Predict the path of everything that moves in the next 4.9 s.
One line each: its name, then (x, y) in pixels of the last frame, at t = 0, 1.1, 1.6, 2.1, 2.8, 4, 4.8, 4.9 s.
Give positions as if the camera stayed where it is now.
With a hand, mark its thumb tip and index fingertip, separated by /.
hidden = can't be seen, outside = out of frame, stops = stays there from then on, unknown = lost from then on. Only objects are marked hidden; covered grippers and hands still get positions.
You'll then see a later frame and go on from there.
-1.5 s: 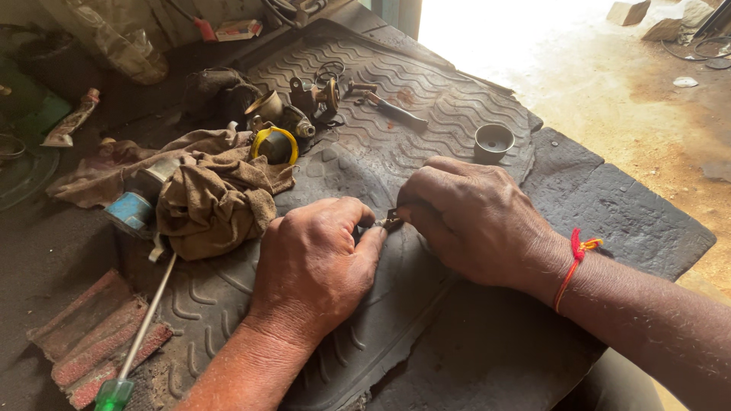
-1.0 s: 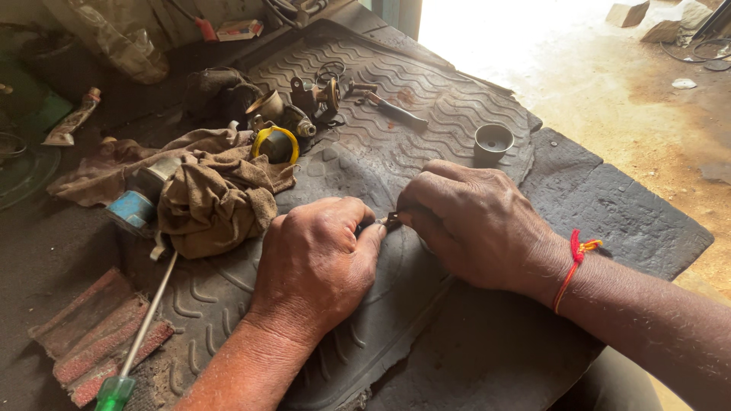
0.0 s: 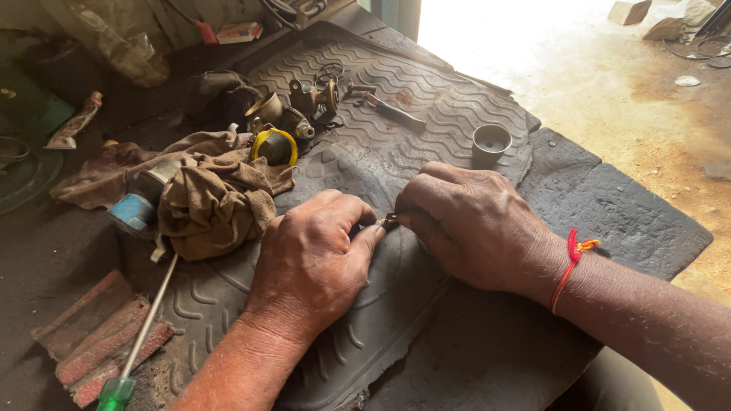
flat steel cutter blade: (392, 217) (416, 211) hidden hidden hidden (421, 194) (416, 192) (413, 196)
right hand: (410, 221)/(410, 212) (417, 212)/(411, 194) (405, 212)/(406, 207) (405, 225)/(399, 212) (407, 228)/(406, 214) (432, 194)/(422, 184) (430, 198)/(429, 191) (420, 201)/(420, 196)

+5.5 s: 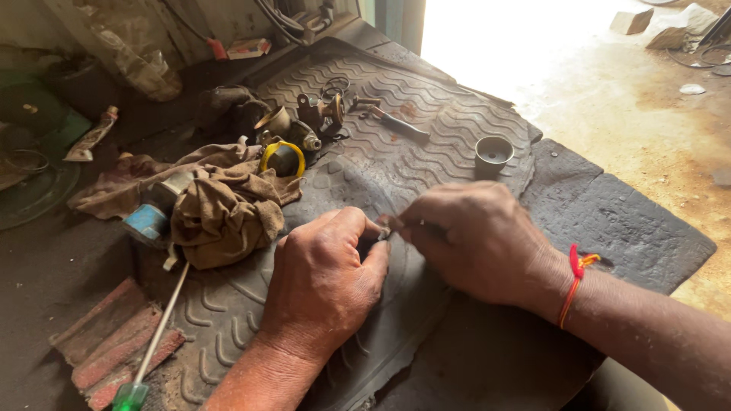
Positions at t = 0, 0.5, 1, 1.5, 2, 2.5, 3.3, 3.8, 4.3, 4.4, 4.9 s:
small threaded metal pin: (384, 234) (384, 233) (384, 233) (384, 233) (380, 235) (381, 236) (381, 238) (376, 229) (356, 205) (354, 196) (336, 197)
flat steel cutter blade: (402, 225) (405, 218) (406, 216) (404, 220) (401, 225) (410, 209) (403, 221) (406, 197) (451, 218) stops
left hand: (383, 241)/(369, 235) (381, 242)/(371, 233) (380, 244)/(369, 235) (379, 244)/(370, 233) (377, 246)/(366, 234) (377, 249)/(361, 245) (380, 246)/(361, 240) (375, 237)/(354, 236) (337, 192)/(332, 230) (324, 182)/(335, 216) (322, 186)/(336, 196)
right hand: (399, 229)/(403, 227) (403, 222)/(406, 215) (409, 221)/(399, 214) (404, 223)/(399, 217) (394, 229)/(412, 228) (407, 209)/(428, 219) (404, 223)/(408, 220) (415, 199)/(420, 206) (400, 194)/(397, 183) (392, 171)/(388, 156) (331, 175)/(323, 181)

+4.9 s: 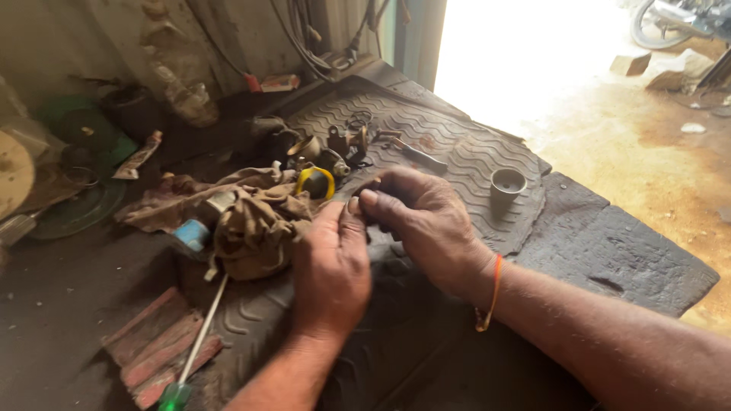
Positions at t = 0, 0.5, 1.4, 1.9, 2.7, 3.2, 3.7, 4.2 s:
small threaded metal pin: (365, 212) (354, 202) hidden hidden hidden hidden hidden hidden
crumpled brown rag: (260, 234) (260, 234) (316, 213) (292, 224) (295, 231) (292, 222) (278, 222) (275, 216)
left hand: (354, 203)/(364, 213) (177, 206)/(172, 199) (368, 216)/(358, 196) (344, 209)/(337, 214) (337, 214)/(363, 224) (366, 217)/(348, 224) (304, 199)/(331, 218) (345, 222)/(341, 203)
right hand: (363, 194)/(355, 198) (367, 211)/(348, 179) (365, 193)/(366, 213) (363, 192)/(365, 216) (382, 240)/(373, 224) (382, 201)/(366, 227) (343, 254)/(364, 239) (381, 204)/(364, 230)

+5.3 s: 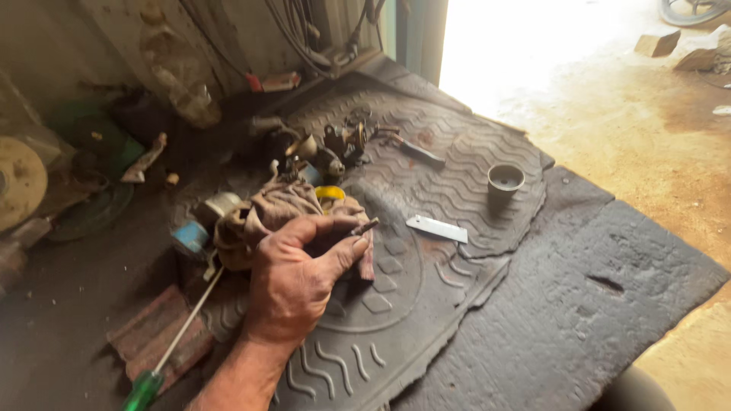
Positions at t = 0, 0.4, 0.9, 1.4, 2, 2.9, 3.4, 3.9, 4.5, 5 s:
small threaded metal pin: (363, 228) (369, 245) (369, 239) (341, 230) (339, 219) (358, 238) hidden hidden hidden hidden
left hand: (362, 246)/(363, 231) (368, 254)/(361, 236) (367, 249)/(361, 240) (333, 235)/(332, 218) (339, 231)/(341, 219) (361, 246)/(365, 238) (318, 226)/(320, 211) (321, 217)/(317, 253) (329, 217)/(334, 235) (330, 223)/(336, 227)
right hand: (415, 389)/(422, 376) outside/(451, 392) (440, 371)/(442, 354) (365, 257)/(367, 238) (364, 228)/(363, 207) (355, 213)/(359, 212) (335, 234)/(325, 205) (372, 182)/(368, 181) (340, 240)/(346, 232) (347, 216)/(340, 208)

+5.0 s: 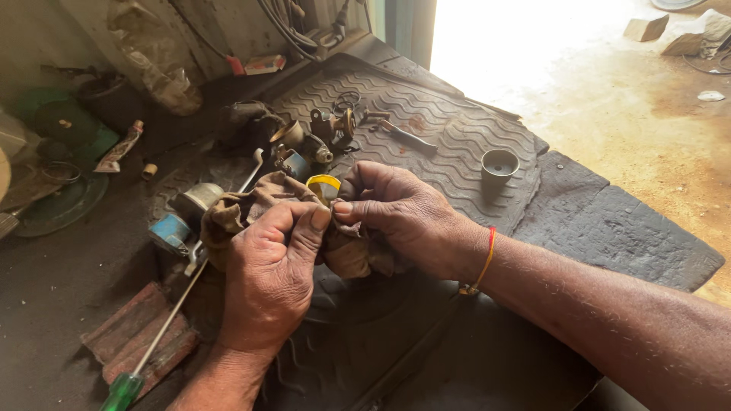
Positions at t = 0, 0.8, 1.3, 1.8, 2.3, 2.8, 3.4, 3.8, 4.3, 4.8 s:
small threaded metal pin: hidden hidden hidden hidden hidden (342, 217) (298, 199) (345, 167) (377, 213) (362, 206)
flat steel cutter blade: (454, 216) (454, 216) (454, 216) (454, 216) (454, 216) (454, 216) (454, 216) (454, 216) (419, 209) (412, 207)
crumpled brown rag: (280, 205) (275, 203) (266, 207) (264, 210) (264, 210) (268, 203) (322, 216) (297, 227) (263, 242) (263, 242)
left hand: (323, 214)/(330, 218) (319, 204)/(332, 227) (320, 204)/(339, 229) (331, 217)/(336, 226) (328, 214)/(322, 217) (332, 223)/(324, 208) (296, 199)/(290, 186) (338, 188)/(331, 172) (372, 225)/(364, 213) (357, 223)/(351, 212)
right hand: (341, 206)/(334, 198) (343, 226)/(354, 209) (340, 229)/(350, 206) (336, 208)/(348, 198) (345, 200)/(360, 189) (358, 176)/(370, 172) (352, 190)/(347, 173) (336, 329)/(320, 309) (437, 226)/(445, 218) (439, 220)/(444, 220)

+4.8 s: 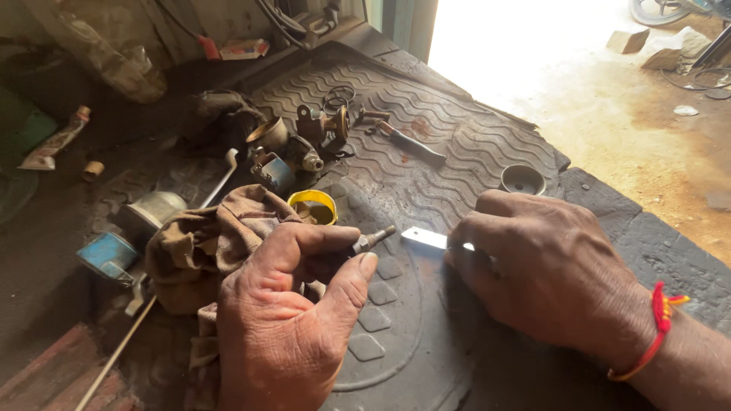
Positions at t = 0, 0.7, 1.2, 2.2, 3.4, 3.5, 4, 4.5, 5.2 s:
small threaded metal pin: (373, 239) (419, 287) (422, 289) stops
flat steel cutter blade: (434, 240) (457, 277) (447, 284) (443, 280) (438, 294) (442, 280) (438, 286) stops
left hand: (367, 262)/(359, 246) (419, 309)/(398, 297) (423, 307)/(403, 305) (423, 308)/(403, 309) (426, 307)/(398, 318) (426, 306)/(398, 320) (427, 308)/(398, 319) (427, 308)/(400, 319) (427, 309)/(399, 310)
right hand: (460, 252)/(465, 250) (469, 299)/(472, 285) (462, 302)/(476, 298) (458, 297)/(471, 294) (453, 312)/(456, 302) (455, 295)/(467, 290) (453, 298)/(465, 295) (455, 301)/(462, 297) (449, 296)/(461, 291)

